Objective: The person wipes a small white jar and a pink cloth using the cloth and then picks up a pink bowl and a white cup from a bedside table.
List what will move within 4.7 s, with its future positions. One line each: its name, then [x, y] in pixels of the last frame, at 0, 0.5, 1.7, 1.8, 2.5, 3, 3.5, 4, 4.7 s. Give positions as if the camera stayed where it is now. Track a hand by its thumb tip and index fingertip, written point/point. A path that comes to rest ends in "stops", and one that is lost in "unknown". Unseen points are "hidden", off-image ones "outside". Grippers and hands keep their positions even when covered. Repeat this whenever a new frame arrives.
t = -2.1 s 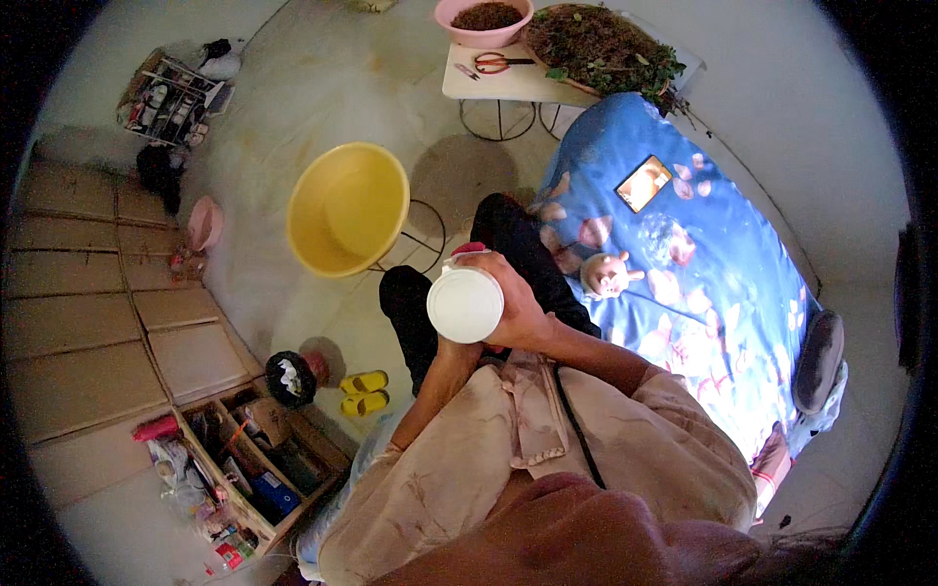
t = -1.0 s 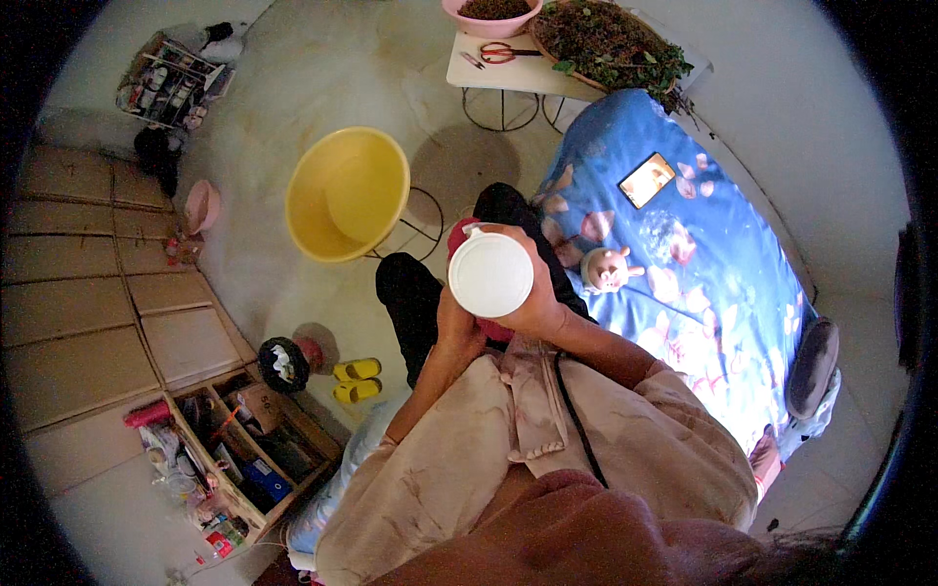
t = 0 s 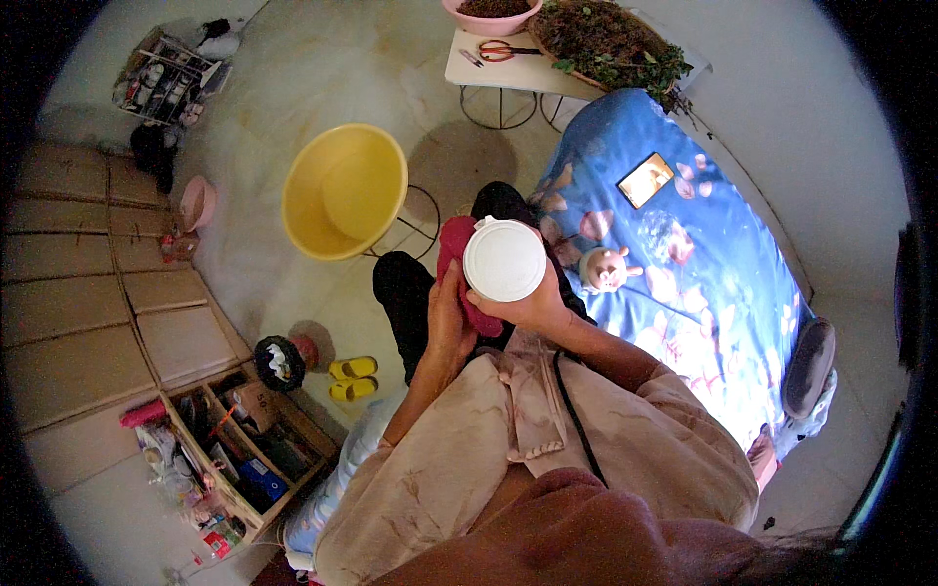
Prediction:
pink cloth: [460, 270] [459, 272] [463, 269] [463, 266] [464, 273] [485, 304] [460, 277] [460, 277] [468, 276]

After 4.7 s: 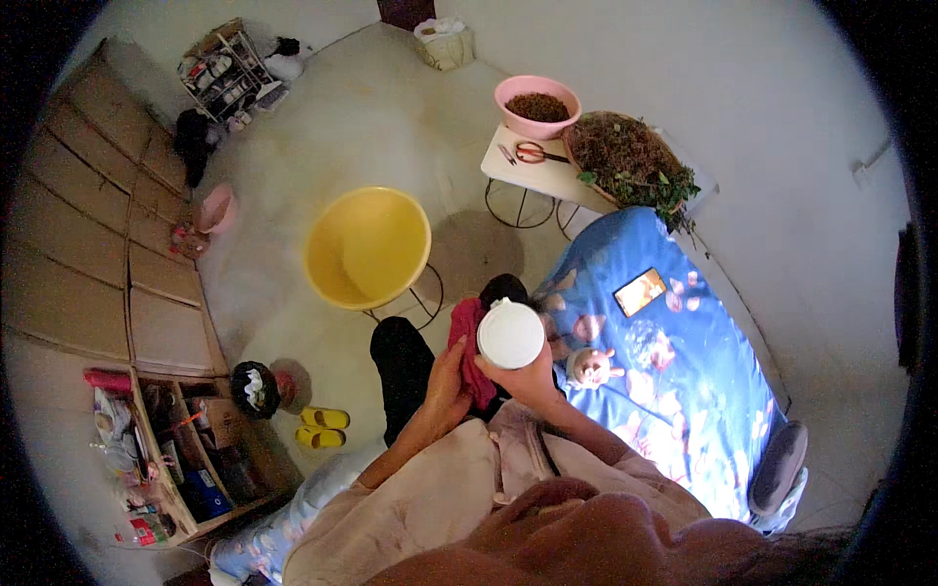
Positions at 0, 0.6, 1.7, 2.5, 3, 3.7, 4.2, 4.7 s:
jar with white lid: [510, 335] [512, 330] [522, 346] [534, 331] [507, 346] [507, 336] [490, 332] [495, 332]
pink cloth: [471, 349] [470, 355] [483, 385] [490, 378] [482, 400] [482, 385] [460, 362] [472, 296]
left hand: [458, 331]/[478, 326] [463, 339]/[477, 335] [472, 343]/[498, 341] [478, 349]/[493, 343] [465, 346]/[486, 344] [468, 336]/[500, 327] [458, 343]/[473, 336] [454, 322]/[483, 312]
right hand: [475, 357]/[508, 305] [477, 351]/[511, 299] [490, 368]/[522, 314] [498, 351]/[538, 300] [480, 366]/[516, 310] [477, 359]/[507, 306] [469, 353]/[500, 304] [466, 355]/[498, 299]

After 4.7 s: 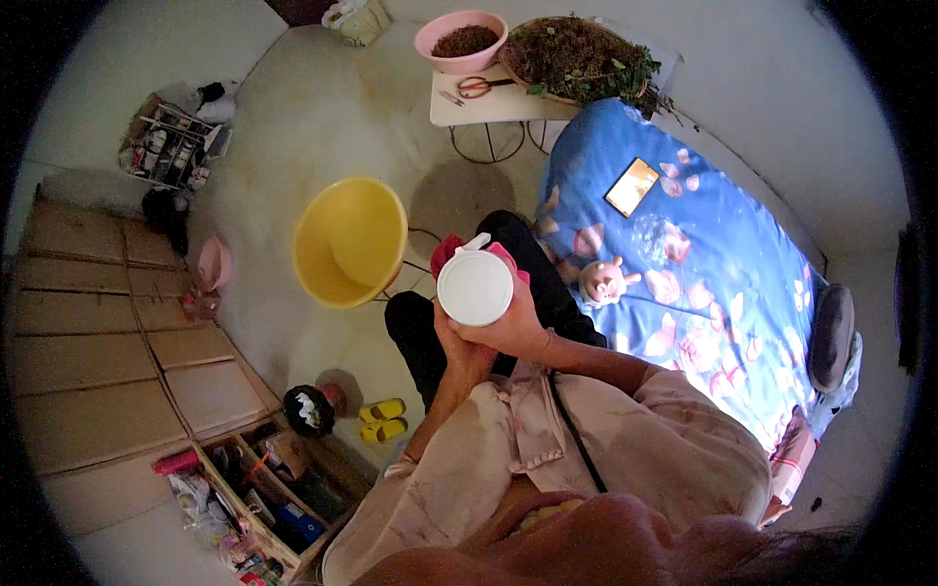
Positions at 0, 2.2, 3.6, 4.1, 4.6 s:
jar with white lid: [475, 287] [487, 279] [502, 272] [479, 283] [509, 280]
pink cloth: [448, 256] [469, 243] [493, 334] [517, 273] [480, 280]
left hand: [439, 288]/[466, 268] [491, 301]/[474, 280] [471, 275]/[492, 265] [475, 286]/[486, 273] [468, 283]/[486, 272]
right hand: [453, 320]/[467, 253] [477, 306]/[489, 242] [488, 311]/[493, 245] [466, 307]/[470, 248] [486, 312]/[497, 256]

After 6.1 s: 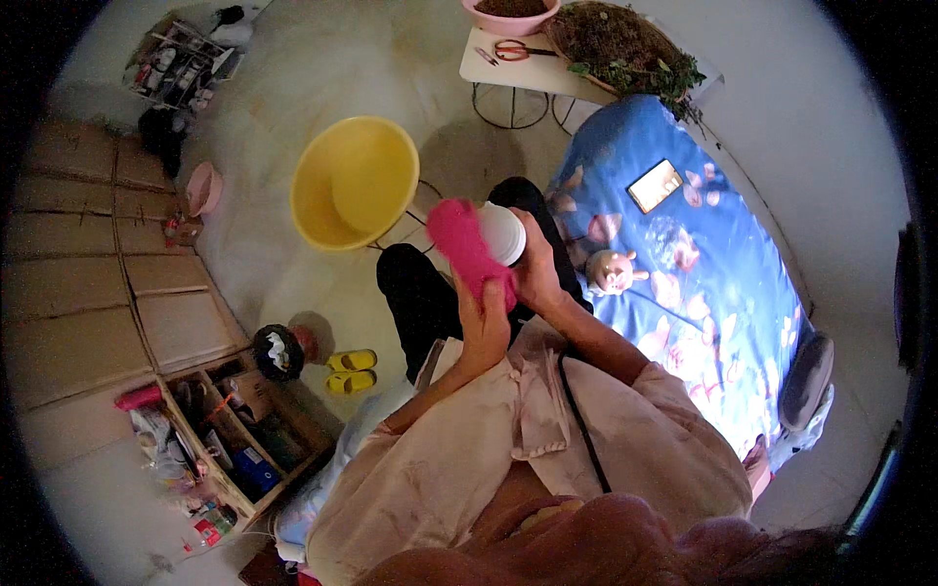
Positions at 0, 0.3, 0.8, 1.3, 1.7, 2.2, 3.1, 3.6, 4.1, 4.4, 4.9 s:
jar with white lid: [500, 236] [502, 243] [505, 255] [506, 260] [507, 264] [515, 252] [530, 228] [526, 221] [508, 255] [565, 217] [527, 241]
pink cloth: [467, 249] [504, 233] [479, 225] [525, 241] [477, 211] [524, 248] [502, 221] [496, 222] [478, 197] [464, 251] [482, 237]
left hand: [490, 275]/[476, 247] [516, 253]/[487, 214] [484, 210]/[476, 193] [519, 245]/[510, 210] [466, 196]/[471, 185] [513, 251]/[504, 219] [520, 248]/[471, 200] [521, 252]/[476, 203] [447, 212]/[475, 199] [412, 238]/[451, 208] [482, 249]/[490, 223]
right hand: [484, 258]/[502, 211] [494, 265]/[501, 222] [484, 278]/[499, 225] [494, 278]/[500, 240] [482, 291]/[498, 231] [504, 251]/[501, 219] [494, 244]/[516, 192] [497, 248]/[517, 197] [486, 298]/[490, 221] [512, 272]/[530, 188] [483, 278]/[515, 201]

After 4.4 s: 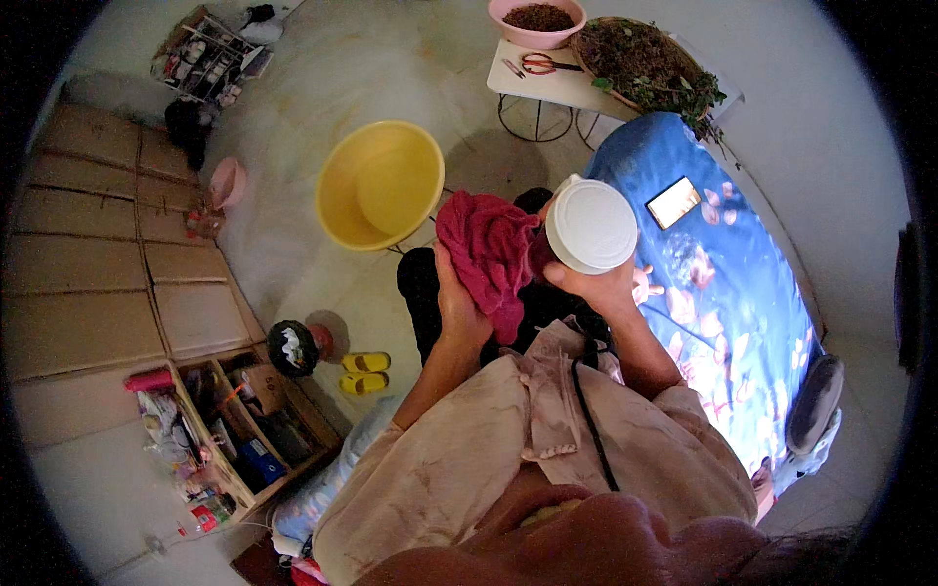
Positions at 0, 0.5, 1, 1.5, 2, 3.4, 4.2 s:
jar with white lid: [591, 227] [552, 249] [536, 250] [542, 243] [557, 241] [532, 235] [532, 257]
pink cloth: [490, 255] [508, 242] [499, 288] [496, 252] [519, 295] [485, 249] [516, 324]
left hand: [440, 238]/[480, 213] [508, 254]/[516, 230] [481, 244]/[512, 224] [500, 263]/[515, 258] [516, 231]/[541, 225] [537, 284]/[524, 244] [492, 265]/[520, 256]
right hand: [536, 278]/[558, 198] [508, 281]/[543, 209] [509, 296]/[540, 193] [512, 264]/[549, 211] [529, 270]/[555, 209] [501, 256]/[539, 205] [491, 288]/[535, 232]

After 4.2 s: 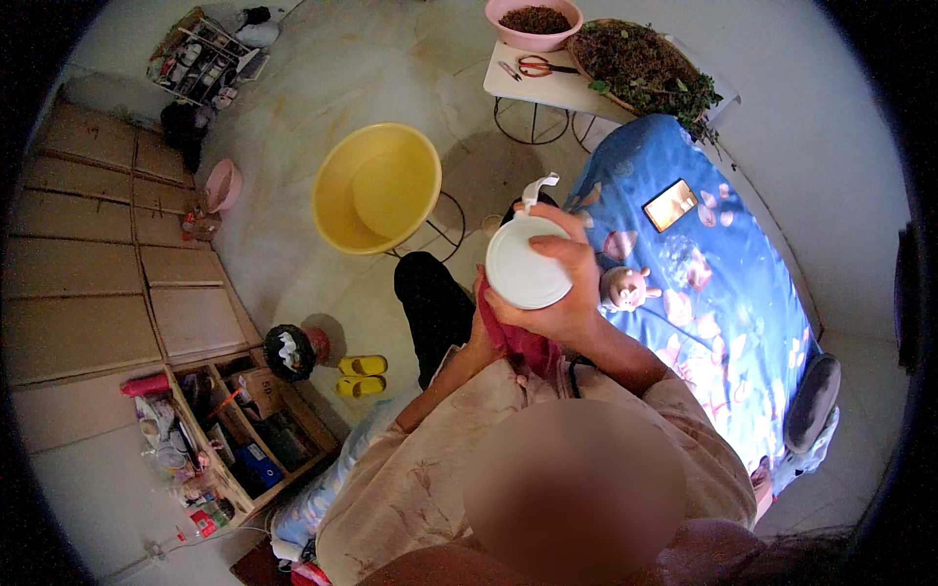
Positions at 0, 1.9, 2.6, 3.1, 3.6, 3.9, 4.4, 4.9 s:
jar with white lid: [529, 262] [526, 250] [552, 256] [517, 251] [584, 234] [616, 248] [566, 257] [595, 249]
pink cloth: [513, 328] [504, 316] [503, 286] [507, 318] [521, 240] [553, 266] [551, 331] [518, 271]
left hand: [488, 270]/[516, 260] [489, 280]/[499, 269] [514, 278]/[518, 247] [494, 272]/[505, 262] [564, 296]/[570, 273] [578, 288]/[575, 250] [551, 279]/[554, 259] [528, 279]/[537, 280]
right hand: [489, 293]/[532, 238] [505, 264]/[536, 221] [519, 283]/[554, 230] [496, 285]/[515, 233] [553, 250]/[592, 212] [581, 269]/[624, 226] [550, 284]/[569, 237] [562, 275]/[596, 218]

